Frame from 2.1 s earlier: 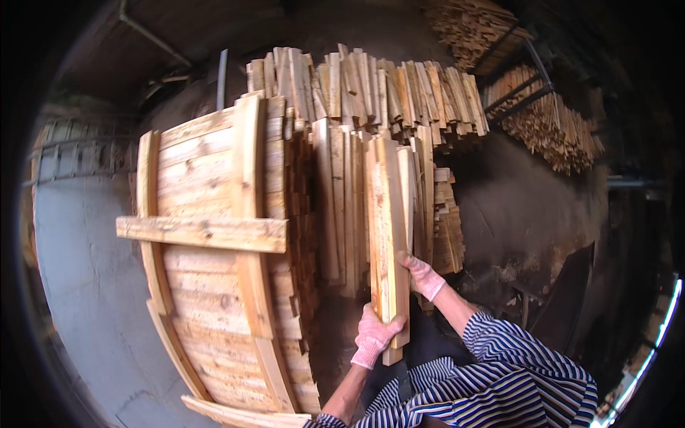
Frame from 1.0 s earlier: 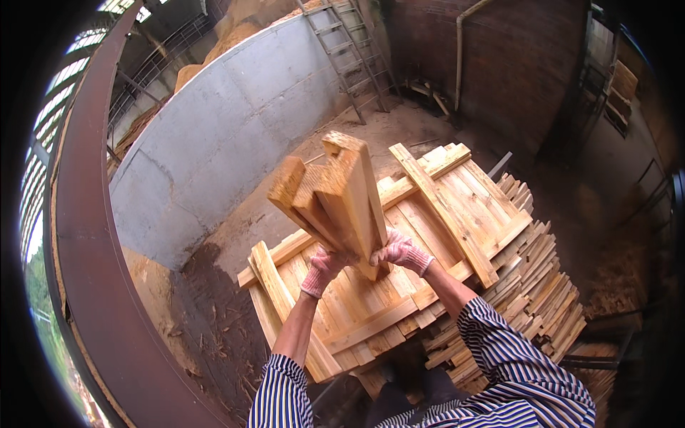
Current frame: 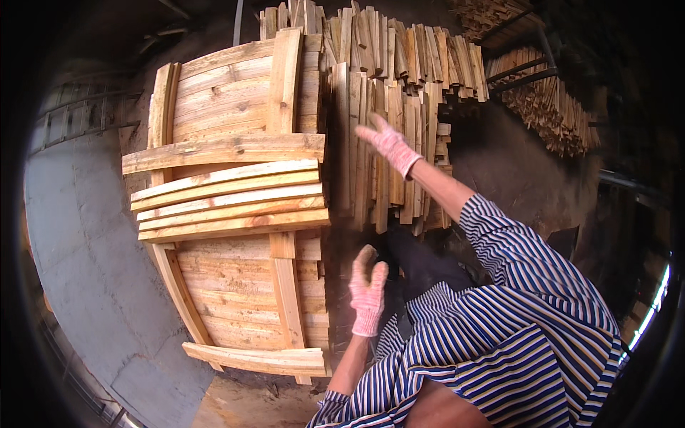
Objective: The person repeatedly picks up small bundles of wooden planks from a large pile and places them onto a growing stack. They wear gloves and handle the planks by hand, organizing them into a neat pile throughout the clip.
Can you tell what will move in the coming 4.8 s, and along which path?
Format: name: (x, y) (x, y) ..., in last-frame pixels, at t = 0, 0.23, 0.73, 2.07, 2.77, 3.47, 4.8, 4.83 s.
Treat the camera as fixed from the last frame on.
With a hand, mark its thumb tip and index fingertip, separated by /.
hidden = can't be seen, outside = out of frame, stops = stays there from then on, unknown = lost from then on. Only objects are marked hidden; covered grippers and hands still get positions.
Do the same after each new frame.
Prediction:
bundle of wooden planks: (353, 144) (353, 144) (366, 143) (396, 172) (107, 326) (186, 158) (234, 82) (234, 82)
left hand: (382, 263)/(369, 247) (347, 222)/(353, 223) (377, 221)/(370, 224) (414, 231)/(382, 214) (192, 359)/(160, 345) (158, 181)/(160, 163) (356, 216)/(342, 212) (356, 214)/(345, 212)
right hand: (350, 128)/(369, 111) (340, 153)/(374, 138) (364, 154)/(385, 139) (422, 193)/(411, 189) (184, 362)/(124, 302) (136, 174)/(147, 113) (345, 177)/(379, 162) (348, 177)/(381, 162)

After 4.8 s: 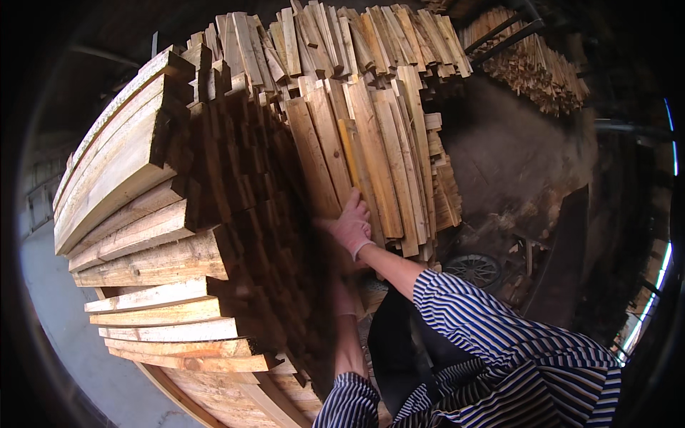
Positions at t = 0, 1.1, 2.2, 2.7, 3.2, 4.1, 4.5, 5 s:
bundle of wide wooden planks: (326, 166) (347, 204) hidden outside (224, 370) (215, 374) (216, 411) (211, 410)
left hand: (338, 267)/(326, 264) (354, 256)/(356, 246) unknown
right hand: (313, 225)/(353, 190) (364, 217)/(364, 218) unknown

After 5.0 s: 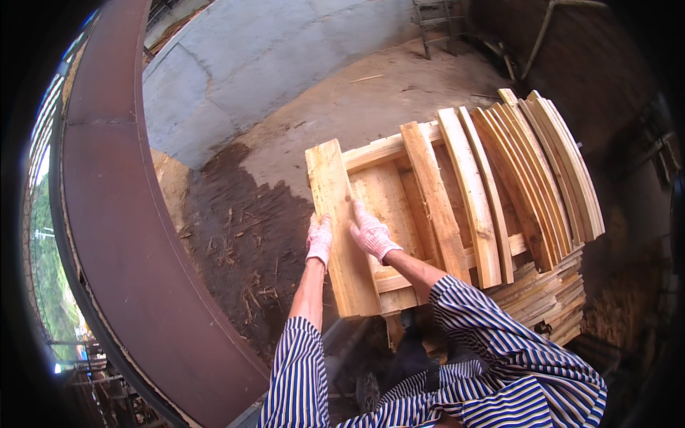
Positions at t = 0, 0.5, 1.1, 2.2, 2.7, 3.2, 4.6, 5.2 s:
pale wooden plank: (326, 230) (330, 233) (329, 232) (331, 228) (328, 233) (312, 235) (314, 237) (322, 229)
left hand: (329, 215)/(324, 209) (325, 217)/(314, 211) (327, 217)/(315, 212) (324, 215)/(314, 208) (324, 215)/(314, 210) (313, 222)/(304, 216) (310, 223)/(300, 216) (308, 220)/(298, 213)
right hand: (350, 225)/(357, 198) (422, 212)/(424, 182) (432, 210)/(446, 182) (383, 210)/(392, 185) (440, 201)/(455, 172) (510, 183)/(505, 162) (455, 174)/(465, 163) (451, 178)/(453, 177)

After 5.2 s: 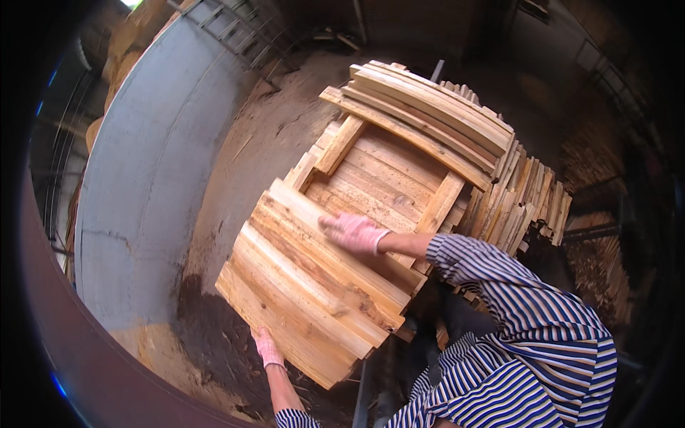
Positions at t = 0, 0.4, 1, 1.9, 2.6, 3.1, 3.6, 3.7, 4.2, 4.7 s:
long narrow wooden plank: (407, 134) (407, 134) (407, 134) (407, 134) (407, 134) (407, 134) (407, 134) (407, 134) (407, 134) (371, 182)
pale wooden plank: (270, 334) (269, 344) (266, 346) (280, 339) (290, 319) (284, 333) (284, 335) (279, 337) (272, 346) hidden
left hand: (254, 337)/(245, 334) (256, 337)/(248, 334) (256, 339)/(249, 335) (247, 335)/(255, 323) (248, 314)/(256, 297) (268, 333)/(281, 322) (250, 310)/(260, 304) (256, 314)/(262, 306) (252, 324)/(235, 324) (337, 179)/(357, 177)
right hand: (316, 229)/(319, 224) (397, 134)/(406, 127) (399, 135)/(402, 126) (348, 225)/(345, 200) (357, 203)/(348, 190) (356, 203)/(352, 189) (365, 216)/(350, 204) (373, 220)/(358, 210) (338, 220)/(340, 197) (363, 187)/(363, 170)

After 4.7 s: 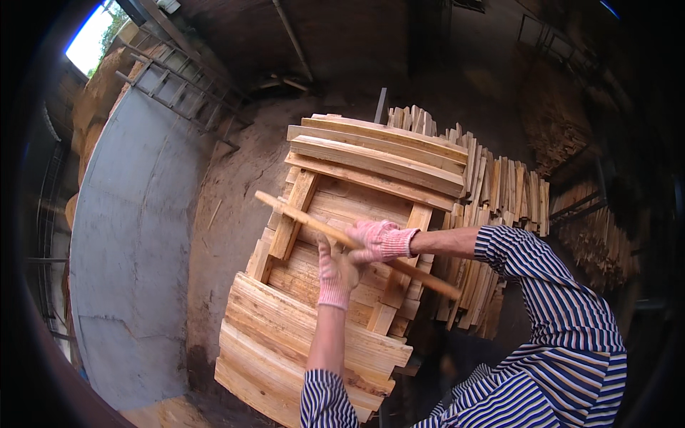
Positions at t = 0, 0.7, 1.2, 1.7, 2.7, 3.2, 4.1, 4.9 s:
bundle of wooden planks: (380, 153) (380, 153) (380, 153) (404, 142) (406, 140) hidden hidden hidden
long narrow wooden plank: (359, 244) (297, 329) (300, 330) (304, 323) (305, 326) (304, 318) (277, 347) (430, 347)
left hand: (324, 247)/(344, 241) (284, 314)/(292, 309) (283, 314)/(291, 309) (288, 307)/(294, 305) (287, 312)/(293, 308) (288, 305)/(295, 304) (270, 320)/(277, 339) (388, 345)/(363, 306)
right hand: (352, 251)/(351, 231) (357, 204)/(356, 182) (339, 239)/(339, 214) (385, 145)/(375, 138) (394, 143)/(386, 129) (387, 174)/(375, 146) (464, 264)/(469, 244) (408, 357)/(412, 361)

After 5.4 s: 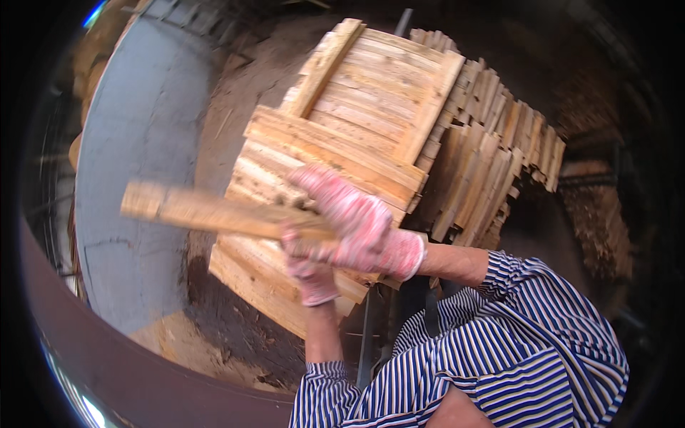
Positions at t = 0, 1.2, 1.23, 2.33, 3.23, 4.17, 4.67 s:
long narrow wooden plank: (268, 219) hidden hidden hidden (251, 223) stops
bundle of planks with a yellow-edged board: hidden (461, 174) (462, 174) (467, 188) (512, 114) (267, 130) (322, 194)
left hand: (321, 235)/(298, 222) (454, 195)/(440, 185) (455, 195)/(440, 184) (464, 201)/(444, 191) (509, 181)/(472, 140) (276, 183)/(283, 150) (294, 223)/(305, 201)
right hand: (289, 258)/(294, 175) (459, 193)/(484, 189) (461, 193)/(486, 190) (463, 198)/(481, 203) (498, 198)/(512, 172) (321, 175)/(310, 91) (344, 136)/(330, 112)

